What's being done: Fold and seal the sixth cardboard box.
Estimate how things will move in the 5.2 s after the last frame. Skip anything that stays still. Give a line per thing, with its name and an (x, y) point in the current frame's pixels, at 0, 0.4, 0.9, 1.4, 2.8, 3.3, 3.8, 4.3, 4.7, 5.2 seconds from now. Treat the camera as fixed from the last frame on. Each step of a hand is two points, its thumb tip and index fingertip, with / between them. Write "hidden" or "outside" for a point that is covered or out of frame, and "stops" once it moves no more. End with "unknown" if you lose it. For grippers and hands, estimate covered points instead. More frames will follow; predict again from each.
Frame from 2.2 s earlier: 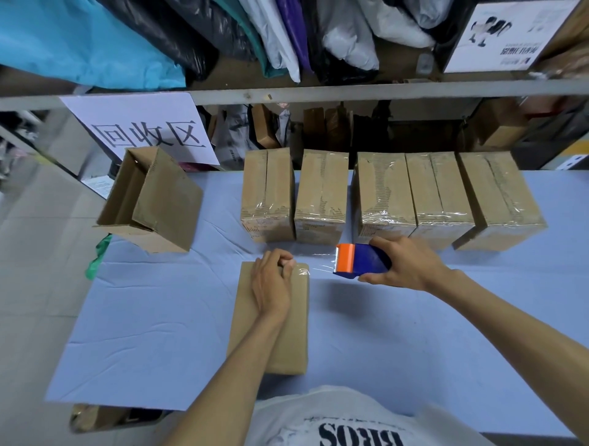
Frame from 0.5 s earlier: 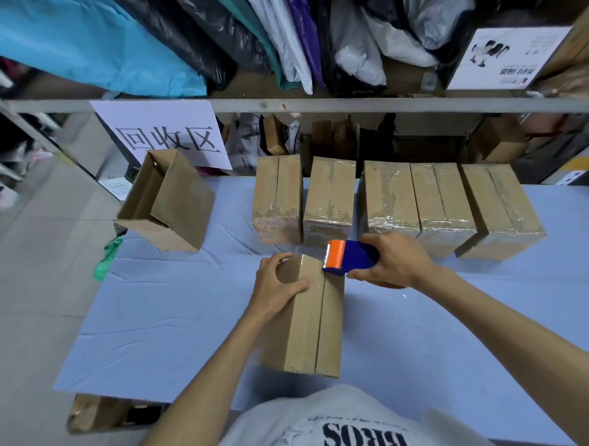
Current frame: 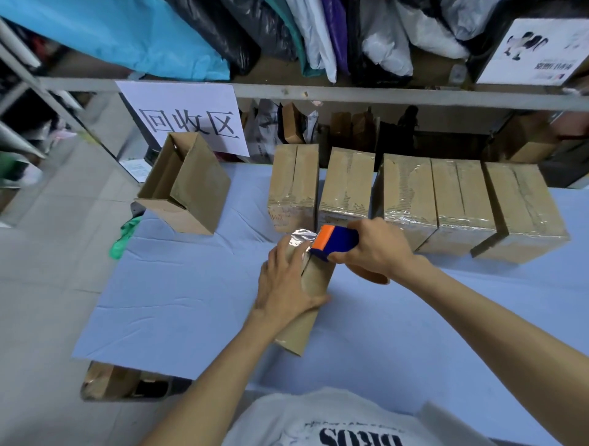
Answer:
closed brown cardboard box: (299, 296) (288, 294) (292, 292) (293, 290) (316, 277) stops
orange and blue tape dispenser: (342, 244) (360, 254) (361, 260) (359, 260) (381, 302) stops
left hand: (329, 294)/(310, 239) (315, 287)/(297, 242) (317, 288)/(301, 241) (319, 283)/(299, 239) (301, 240)/(285, 238) (301, 234)/(291, 230) (293, 226)/(275, 204) (297, 232)/(296, 235) (302, 228)/(298, 238) (300, 228)/(299, 220)
right hand: (327, 252)/(344, 228) (350, 266)/(364, 243) (356, 273)/(370, 248) (359, 278)/(373, 252) (343, 230)/(352, 247) (339, 234)/(358, 227) (339, 234)/(359, 227) (336, 238)/(346, 236) (342, 230)/(346, 238) (342, 230)/(353, 222)

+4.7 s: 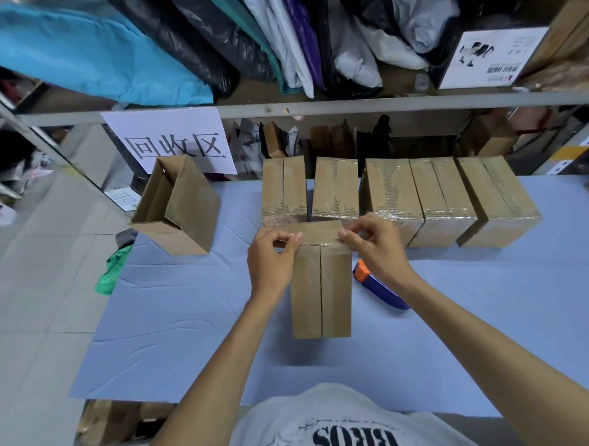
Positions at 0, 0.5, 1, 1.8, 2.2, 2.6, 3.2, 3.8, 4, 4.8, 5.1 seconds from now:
closed brown cardboard box: (321, 280) (321, 279) (320, 281) (331, 277) (324, 274) (326, 281) (321, 283) (323, 260) (325, 267) (320, 284) (319, 288)
left hand: (300, 232)/(298, 242) (298, 233)/(296, 225) (310, 240)/(302, 231) (328, 229)/(292, 220) (311, 219)/(288, 216) (326, 244)/(323, 237) (312, 240)/(308, 241) (303, 276)/(281, 229) (312, 315)/(276, 222) (299, 252)/(283, 237) (320, 272)/(303, 251)
right hand: (339, 230)/(343, 237) (338, 231)/(347, 222) (324, 237)/(336, 232) (347, 227)/(343, 229) (336, 235)/(333, 234) (320, 253)/(323, 245) (330, 248)/(329, 236) (373, 227)/(372, 232) (377, 232)/(391, 236) (332, 263)/(341, 249) (332, 274)/(341, 267)

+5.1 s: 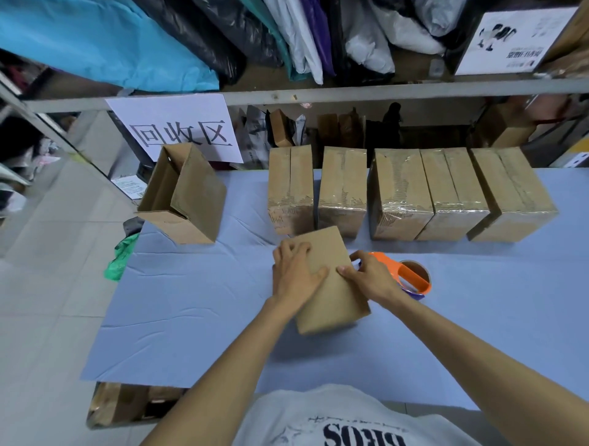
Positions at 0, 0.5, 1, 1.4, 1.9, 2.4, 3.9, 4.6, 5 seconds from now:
closed brown cardboard box: (325, 280) (307, 275) (290, 286) (293, 293) stops
orange and blue tape dispenser: (400, 275) (389, 268) (389, 263) (375, 246) (368, 264) (373, 255) (364, 258) (364, 257) (364, 249)
left hand: (326, 264)/(308, 243) (339, 290)/(315, 246) (323, 300)/(300, 259) (331, 261)/(350, 236) (336, 276)/(347, 270) (336, 255)/(350, 243) (329, 245)/(330, 243) (324, 247)/(324, 250) (317, 244)/(323, 247)
right hand: (338, 266)/(347, 259) (389, 273)/(402, 269) (393, 281)/(388, 268) (376, 268)/(376, 249) (368, 280)/(371, 269) (375, 274)/(378, 265) (378, 272)/(366, 245) (374, 273)/(375, 253) (362, 264)/(372, 243)

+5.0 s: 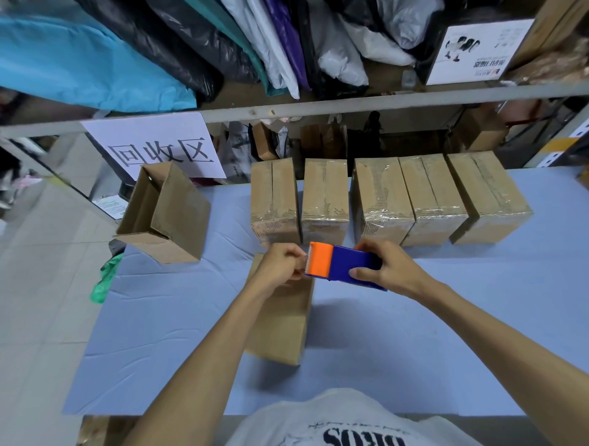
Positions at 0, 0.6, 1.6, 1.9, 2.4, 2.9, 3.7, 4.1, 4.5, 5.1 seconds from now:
closed brown cardboard box: (279, 312) (279, 312) (279, 312) (279, 312) (279, 307) (280, 311) (298, 305) (288, 303) (265, 300) (268, 299)
orange and blue tape dispenser: (343, 264) (351, 262) (375, 259) (374, 259) (372, 260) (370, 264) (364, 255) (330, 254) (314, 251) (358, 267)
left hand: (300, 258)/(307, 261) (304, 257)/(309, 262) (299, 253)/(293, 260) (301, 260)/(294, 260) (300, 257)/(296, 256) (299, 260)/(294, 257) (318, 277)/(291, 248) (292, 268)/(284, 238) (299, 296)/(275, 241) (296, 293)/(272, 241)
right hand: (345, 277)/(354, 255) (344, 282)/(350, 253) (370, 283)/(376, 252) (369, 284)/(378, 254) (367, 284)/(378, 256) (367, 286)/(377, 259) (360, 275)/(366, 248) (320, 267)/(333, 242) (305, 267)/(318, 249) (350, 288)/(362, 267)

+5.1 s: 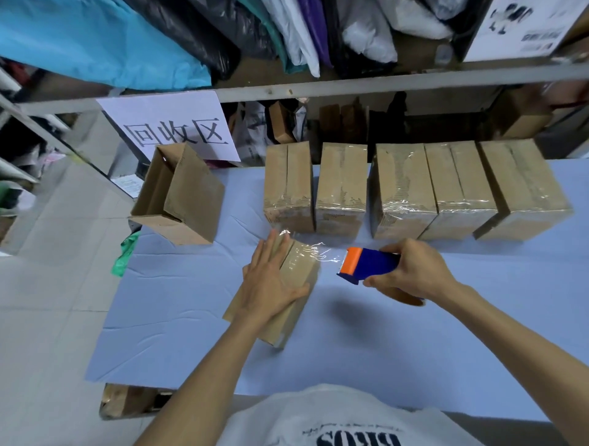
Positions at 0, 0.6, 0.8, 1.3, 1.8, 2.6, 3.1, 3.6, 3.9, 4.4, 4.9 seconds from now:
closed brown cardboard box: (278, 291) (278, 289) (279, 293) (281, 291) (279, 291) (295, 281) (292, 284) (296, 281) (297, 283) (299, 289) (298, 293)
orange and blue tape dispenser: (375, 268) (333, 261) (392, 280) (368, 289) (352, 312) stops
left hand: (307, 284)/(285, 229) (309, 282)/(287, 230) (312, 286)/(289, 234) (314, 282)/(288, 232) (314, 277)/(258, 234) (276, 253)/(264, 235) (279, 245)/(271, 238) (273, 243)/(272, 238) (273, 245)/(267, 240) (277, 242)/(269, 250) (276, 244)/(273, 254)
right hand: (364, 283)/(378, 261) (337, 265)/(342, 239) (361, 260)/(353, 254) (378, 305)/(373, 271) (328, 261)/(339, 253) (318, 237)/(323, 230) (312, 245)/(318, 236) (309, 242)/(316, 226) (307, 237)/(313, 220) (310, 243)/(315, 241) (314, 245)/(319, 249)

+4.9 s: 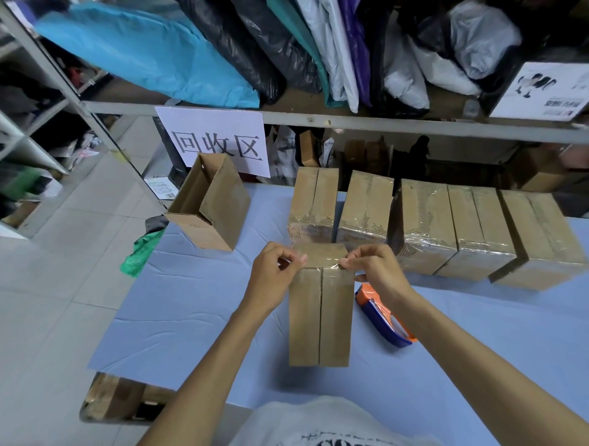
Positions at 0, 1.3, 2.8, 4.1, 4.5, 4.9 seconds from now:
closed brown cardboard box: (320, 304) (323, 305) (296, 295) (268, 195) (269, 198) (260, 198)
open brown cardboard box: (209, 202) (209, 202) (209, 202) (209, 202) (211, 201) (208, 215)
left hand: (304, 255)/(300, 264) (298, 260)/(301, 249) (289, 292)/(264, 264) (260, 207)/(260, 191) (224, 188)/(212, 162) (193, 210)/(194, 209)
right hand: (340, 261)/(344, 266) (338, 257)/(340, 248) (305, 302)/(317, 277) (269, 209)/(284, 192) (268, 214)/(280, 199) (262, 214)/(273, 195)

